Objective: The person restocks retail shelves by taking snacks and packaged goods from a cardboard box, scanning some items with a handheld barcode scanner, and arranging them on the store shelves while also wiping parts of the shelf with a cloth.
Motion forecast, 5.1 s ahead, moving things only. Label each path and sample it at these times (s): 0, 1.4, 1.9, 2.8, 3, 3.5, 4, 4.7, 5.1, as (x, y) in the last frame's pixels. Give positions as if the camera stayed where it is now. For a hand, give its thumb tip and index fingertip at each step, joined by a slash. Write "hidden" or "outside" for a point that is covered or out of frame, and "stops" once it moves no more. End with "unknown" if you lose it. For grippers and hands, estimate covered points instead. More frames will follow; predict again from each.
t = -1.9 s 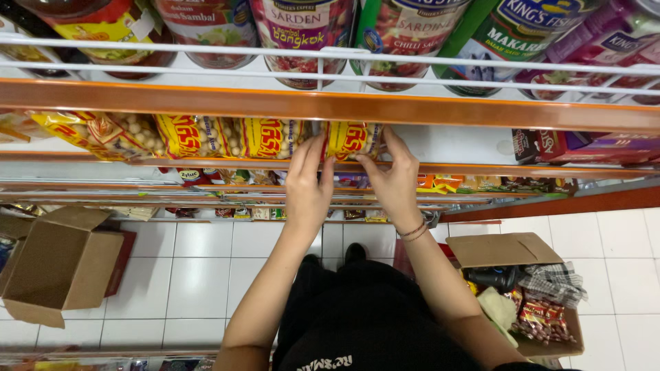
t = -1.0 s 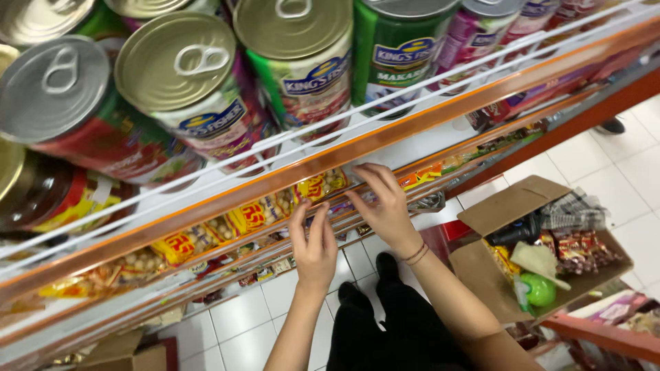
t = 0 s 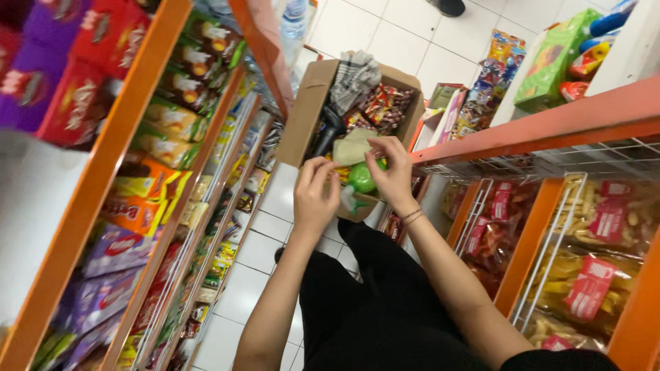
Golden City chocolate ball bag: (377, 108) (409, 130) (417, 130) (397, 103) (394, 116) (386, 99) (379, 129) (428, 98) (454, 101)
pale green cloth: (353, 147) (373, 130) (358, 126) (379, 146) (321, 161) (354, 144) (349, 87) (401, 129) (375, 143)
left hand: (334, 175)/(336, 165) (380, 138)/(375, 122) (345, 125)/(348, 127) (387, 189)/(399, 156) (312, 168)/(316, 137) (356, 167)/(346, 128) (363, 137)/(366, 89) (404, 171)/(421, 145) (372, 125)/(374, 131)
right hand: (368, 154)/(370, 141) (410, 118)/(410, 113) (440, 109)/(420, 107) (435, 96)/(392, 89) (455, 87)/(409, 69) (411, 101)/(380, 88) (406, 106)/(380, 94) (463, 88)/(441, 74) (487, 86)/(467, 77)

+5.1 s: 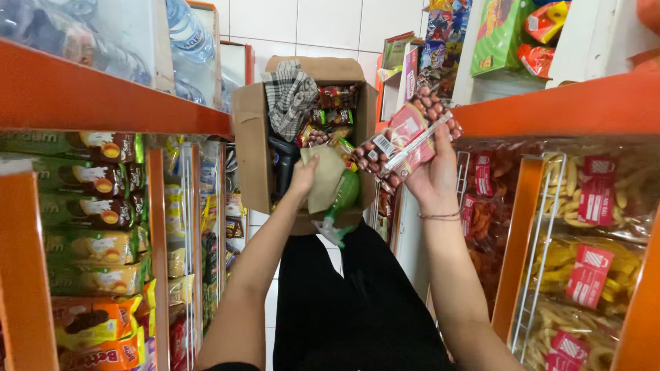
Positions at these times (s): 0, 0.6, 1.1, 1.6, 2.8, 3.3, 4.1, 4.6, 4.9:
Golden City chocolate ball bag: (406, 139) (391, 158) (398, 135) (365, 172) (337, 230) (394, 172) (372, 181) (357, 169) (361, 135)
pale green cloth: (325, 175) (302, 176) stops
checkered cloth: (290, 97) (293, 95) (364, 141) (345, 207) (308, 173) (331, 191) (327, 127) stops
black barcode scanner: (282, 163) (282, 163) (282, 163) (282, 163) (282, 163) (282, 163) (275, 159) (259, 164) (296, 228)
left hand: (319, 153)/(324, 154) (303, 117)/(289, 106) (393, 179)/(383, 129) (361, 264)/(356, 230) (326, 240)/(310, 193) (333, 221)/(333, 194) (290, 177)/(265, 163) (289, 174)/(267, 165) (318, 255)/(304, 230)
right hand: (445, 124)/(419, 110) (415, 142)/(400, 135) (390, 160)/(368, 138) (424, 173)/(370, 147) (364, 200)/(330, 185) (451, 155)/(413, 132) (392, 177)/(353, 169) (363, 160)/(341, 161) (357, 150)/(368, 125)

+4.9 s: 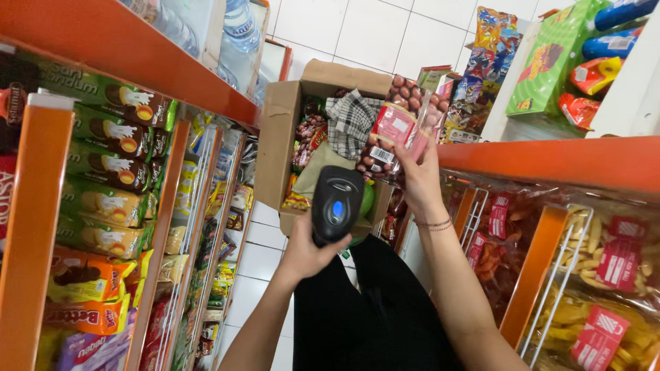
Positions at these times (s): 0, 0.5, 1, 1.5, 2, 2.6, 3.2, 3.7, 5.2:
Golden City chocolate ball bag: (404, 129) (417, 121) (424, 145) (271, 251) outside outside outside outside hidden
black barcode scanner: (336, 204) (351, 199) (313, 137) (300, 147) stops
left hand: (349, 237)/(338, 211) (363, 229)/(351, 201) (316, 163)/(308, 136) (313, 275)/(262, 221) outside outside outside outside (345, 105)/(340, 101)
right hand: (399, 142)/(412, 120) (410, 137)/(429, 113) (411, 169)/(442, 133) (328, 279)/(304, 246) outside/(66, 354) outside outside outside (384, 135)/(384, 127)

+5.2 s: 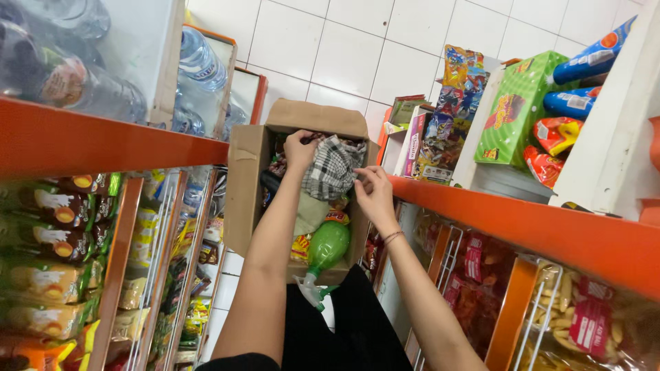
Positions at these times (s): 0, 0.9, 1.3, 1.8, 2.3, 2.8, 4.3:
Golden City chocolate ball bag: (308, 138) (282, 316) outside outside outside outside outside
checkered cloth: (332, 168) (343, 186) stops
left hand: (317, 140)/(311, 134) outside outside outside outside outside (276, 281)/(277, 271)
right hand: (357, 182)/(356, 172) (247, 335)/(259, 308) outside outside outside outside (335, 257)/(334, 248)

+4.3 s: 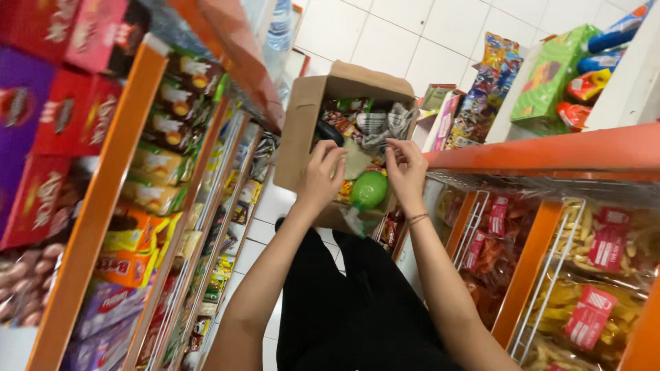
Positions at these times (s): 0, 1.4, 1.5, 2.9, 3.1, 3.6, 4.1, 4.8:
pale green cloth: (355, 160) (355, 160) (355, 160) (355, 160) (353, 145) (338, 138) (344, 141) (336, 155)
checkered cloth: (386, 127) (344, 87) (341, 87) (335, 100) stops
green spray bottle: (367, 192) (367, 192) (367, 192) (393, 92) (386, 105) stops
orange Better biscuit pack: hidden (386, 131) (386, 131) (374, 152) (367, 156) (363, 152) (392, 173) (403, 163)
left hand: (343, 162)/(344, 153) (374, 95)/(373, 86) (372, 103)/(372, 84) (385, 84)/(384, 73) (357, 142)/(352, 141) (338, 141)/(332, 138) (357, 151)/(339, 130) (337, 156)/(333, 147)
right hand: (389, 147)/(389, 140) (414, 110)/(414, 103) (415, 109)/(414, 103) (367, 162)/(372, 142) (364, 166)/(368, 140) (371, 160)/(381, 152) (407, 180)/(410, 179) (410, 205)/(403, 168)

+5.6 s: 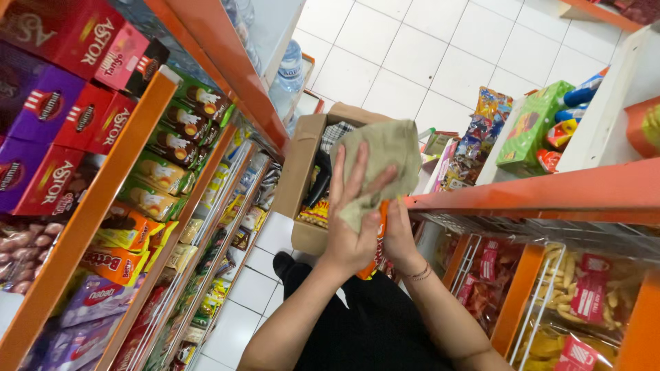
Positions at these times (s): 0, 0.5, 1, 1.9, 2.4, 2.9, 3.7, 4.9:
pale green cloth: (377, 165) (363, 196) (319, 209) (347, 165) (374, 184) (381, 165) (388, 174) (388, 174)
checkered cloth: (336, 136) (336, 136) (336, 136) (336, 136) (336, 136) (336, 136) (355, 133) (324, 160)
orange Better biscuit pack: (379, 227) (367, 187) (408, 176) (368, 236) (387, 236) (443, 210) (430, 199) (360, 216)
left hand: (375, 207)/(395, 175) (364, 237)/(376, 192) (345, 249)/(342, 210) (353, 201)/(347, 151) (381, 190)/(383, 166) (399, 168)/(391, 161) (359, 129)/(346, 127) (331, 169)/(324, 139)
right hand: (392, 197)/(373, 178) (367, 195)/(362, 167) (467, 187)/(384, 154) (386, 189)/(353, 192) (398, 200)/(373, 200) (458, 195)/(438, 194) (443, 184)/(429, 182) (377, 195)/(351, 187)

